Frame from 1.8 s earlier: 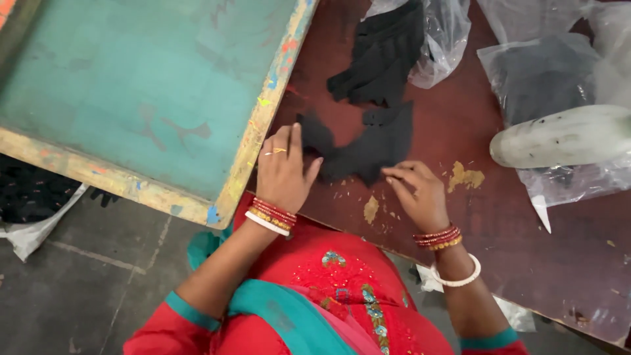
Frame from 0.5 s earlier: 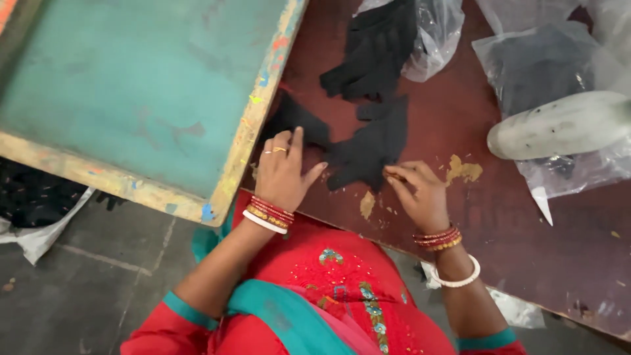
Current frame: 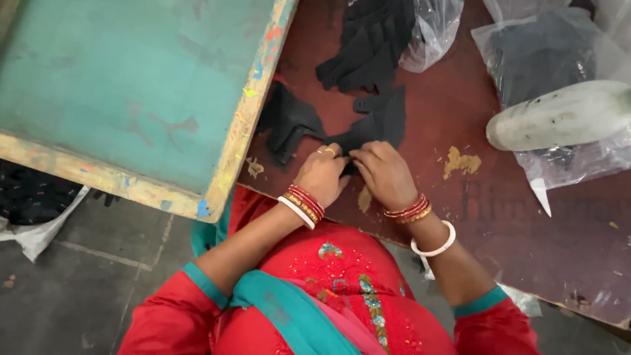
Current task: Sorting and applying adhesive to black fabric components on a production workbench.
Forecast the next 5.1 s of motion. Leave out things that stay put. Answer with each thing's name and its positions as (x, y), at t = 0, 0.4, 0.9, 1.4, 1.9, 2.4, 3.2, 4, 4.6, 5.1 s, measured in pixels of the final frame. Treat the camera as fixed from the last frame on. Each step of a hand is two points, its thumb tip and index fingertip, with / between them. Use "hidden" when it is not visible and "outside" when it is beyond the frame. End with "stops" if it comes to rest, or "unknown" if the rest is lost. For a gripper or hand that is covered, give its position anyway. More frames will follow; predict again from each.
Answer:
left hand: (346, 179)/(345, 164) (348, 180)/(342, 160) (347, 175)/(346, 154) (349, 185)/(349, 165) (333, 160)/(317, 125) (349, 189)/(351, 170) (341, 173)/(335, 144) (353, 189)/(349, 169) (356, 179)/(355, 161) (353, 185)/(353, 167)
right hand: (359, 168)/(355, 156) (384, 181)/(382, 171) (379, 170)/(377, 158) (367, 190)/(363, 180) (392, 179)/(391, 168) (366, 182)/(365, 173) (393, 181)/(391, 170) (401, 189)/(397, 179) (393, 180)/(390, 169) (371, 184)/(367, 174)

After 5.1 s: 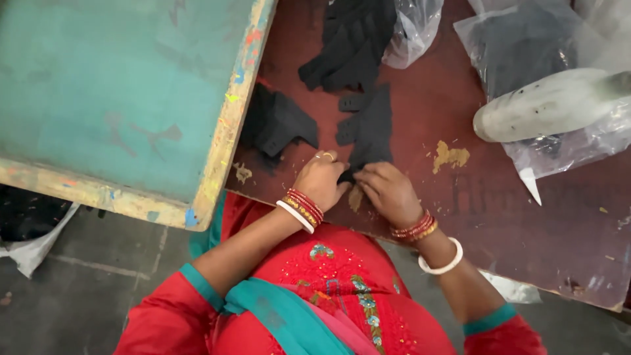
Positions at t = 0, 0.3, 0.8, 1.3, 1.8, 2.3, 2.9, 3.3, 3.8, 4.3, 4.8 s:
small adhesive applicator stick: hidden hidden hidden hidden (408, 176) hidden hidden hidden hidden (428, 164) (439, 170)
black fabric piece: hidden (362, 170) (367, 157) (363, 156) (301, 128) (286, 123) (286, 123) (286, 123) (286, 123) (286, 123) hidden
black fabric piece: hidden hidden hidden hidden (375, 150) (376, 166) (373, 161) (365, 176) (365, 176) (371, 175) (311, 125)
left hand: (345, 185)/(344, 167) (338, 179)/(330, 157) (350, 180)/(346, 162) (348, 179)/(342, 166) (302, 147)/(286, 128) (356, 175)/(354, 166) (357, 170)/(353, 164) (354, 148)/(349, 138) (351, 150)/(347, 141) (355, 194)/(354, 167) (309, 162)/(304, 134)
right hand: (362, 183)/(359, 173) (400, 180)/(398, 171) (375, 178)/(373, 166) (364, 177)/(361, 167) (403, 179)/(403, 168) (395, 178)/(393, 165) (382, 187)/(380, 176) (390, 154)/(390, 143) (380, 159)/(378, 149) (422, 168)/(427, 158) (433, 169)/(437, 159)

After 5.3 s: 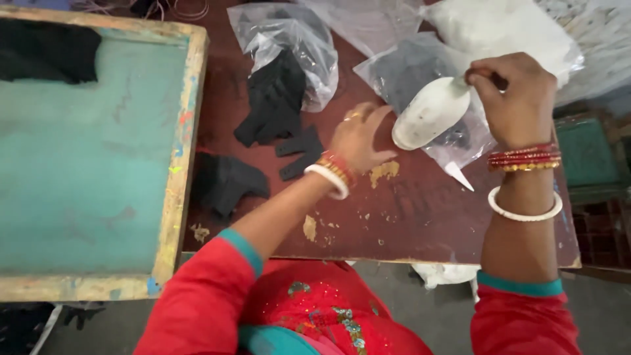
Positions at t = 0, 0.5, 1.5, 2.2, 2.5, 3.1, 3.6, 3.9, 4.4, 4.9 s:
small adhesive applicator stick: (473, 78) (495, 114) hidden hidden hidden hidden hidden (377, 170) (377, 173) (381, 169)
black fabric piece: (301, 165) (301, 165) (301, 165) (312, 190) (313, 188) (318, 197) (318, 197) (326, 195) (245, 181) hidden
black fabric piece: (301, 144) (301, 144) (301, 144) (301, 144) (301, 144) (306, 161) (310, 161) (323, 187) (241, 176) hidden
stack of black fabric pieces: hidden hidden hidden (265, 118) (265, 118) (265, 118) (265, 118) (265, 118) (265, 118) (286, 119)
left hand: (392, 155)/(388, 105) (436, 132)/(453, 89) (406, 130)/(403, 89) (306, 210)/(304, 191) (308, 208)/(305, 188) (300, 175)/(301, 161) (302, 174)/(294, 147) (314, 209)/(310, 181) (250, 190)/(230, 165) (287, 139)/(265, 113)
right hand: (479, 78)/(481, 67) (487, 116)/(494, 110) (451, 77)/(450, 75) (320, 198)/(317, 190) (325, 203)/(320, 196) (315, 162)/(312, 155) (342, 170)/(340, 162) (367, 168)/(366, 159) (368, 170)/(368, 161) (373, 169)/(374, 161)

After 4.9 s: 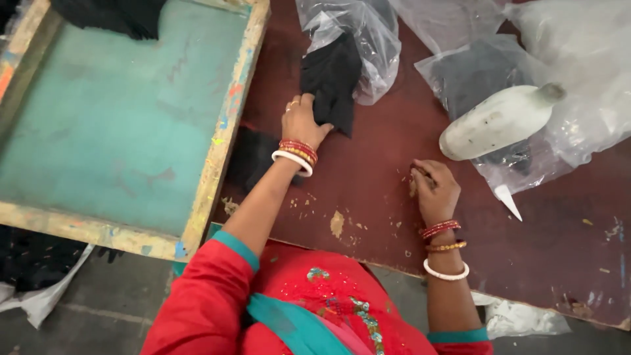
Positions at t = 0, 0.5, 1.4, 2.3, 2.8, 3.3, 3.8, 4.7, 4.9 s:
stack of black fabric pieces: (333, 108) (362, 169) (359, 171) (357, 164) (355, 166) (355, 166) (364, 166) stops
black fabric piece: hidden hidden hidden (358, 211) (367, 210) (284, 169) (285, 175) hidden hidden
left hand: (329, 128)/(311, 98) (359, 178)/(352, 137) (350, 217)/(357, 184) (339, 195)/(338, 165) (350, 220)/(354, 187) (282, 195)/(275, 176) (348, 194)/(346, 175) (326, 212)/(323, 182) (319, 210)/(306, 179)
right hand: (415, 172)/(417, 164) (416, 172)/(418, 162) (371, 216)/(366, 206) (359, 199)/(354, 191) (404, 190)/(404, 181) (406, 189)/(407, 180) (401, 191)/(402, 183) (389, 215)/(386, 206) (396, 202)/(396, 193)

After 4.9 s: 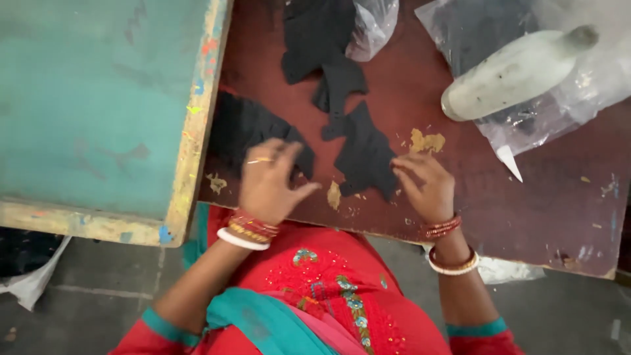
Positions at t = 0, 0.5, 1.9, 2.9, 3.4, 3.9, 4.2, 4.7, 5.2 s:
stack of black fabric pieces: (362, 146) (362, 146) (362, 146) (362, 146) (367, 133) (368, 137) (366, 137) hidden hidden
left hand: (314, 183)/(299, 149) (362, 186)/(359, 173) (365, 181)/(362, 159) (357, 214)/(366, 199) (358, 162)/(343, 141) (359, 179)/(361, 158) (357, 176)/(359, 155) (302, 176)/(295, 147) (358, 174)/(352, 162)
right hand: (396, 171)/(396, 161) (381, 169)/(376, 160) (444, 152)/(447, 144) (446, 155)/(451, 148) (433, 154)/(437, 145) (382, 172)/(379, 162) (376, 177)/(371, 169) (411, 175)/(411, 162) (373, 158)/(372, 149)

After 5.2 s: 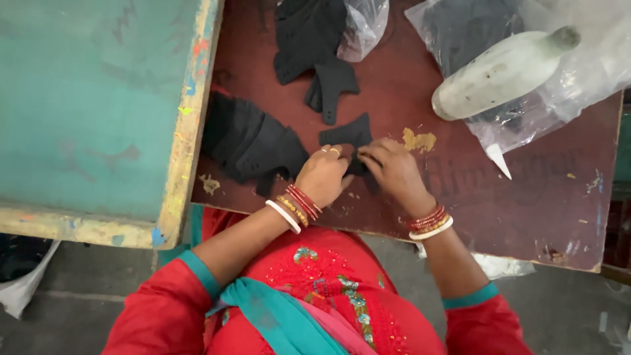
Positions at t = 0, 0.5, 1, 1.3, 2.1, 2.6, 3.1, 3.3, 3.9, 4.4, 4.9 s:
black fabric piece: (361, 168) (369, 182) (366, 188) (369, 183) (292, 163) (281, 160) hidden hidden hidden hidden hidden
black fabric piece: (350, 133) (350, 133) (350, 133) (350, 133) (350, 133) (365, 162) (364, 166) (364, 166) (361, 161) (361, 166) (279, 158)
left hand: (350, 180)/(344, 168) (355, 201)/(349, 185) (350, 201)/(346, 184) (352, 196)/(353, 165) (295, 161)/(285, 135) (351, 177)/(345, 168) (361, 149)/(343, 132) (337, 108)/(322, 85) (348, 179)/(353, 158) (346, 176)/(350, 152) (267, 161)/(249, 135)
right hand: (365, 164)/(363, 155) (393, 175)/(392, 165) (365, 164)/(361, 157) (397, 173)/(395, 163) (411, 173)/(411, 164) (374, 170)/(372, 161) (384, 184)/(380, 176) (401, 172)/(399, 162) (369, 174)/(367, 164) (379, 189)/(376, 180) (404, 178)/(405, 169)

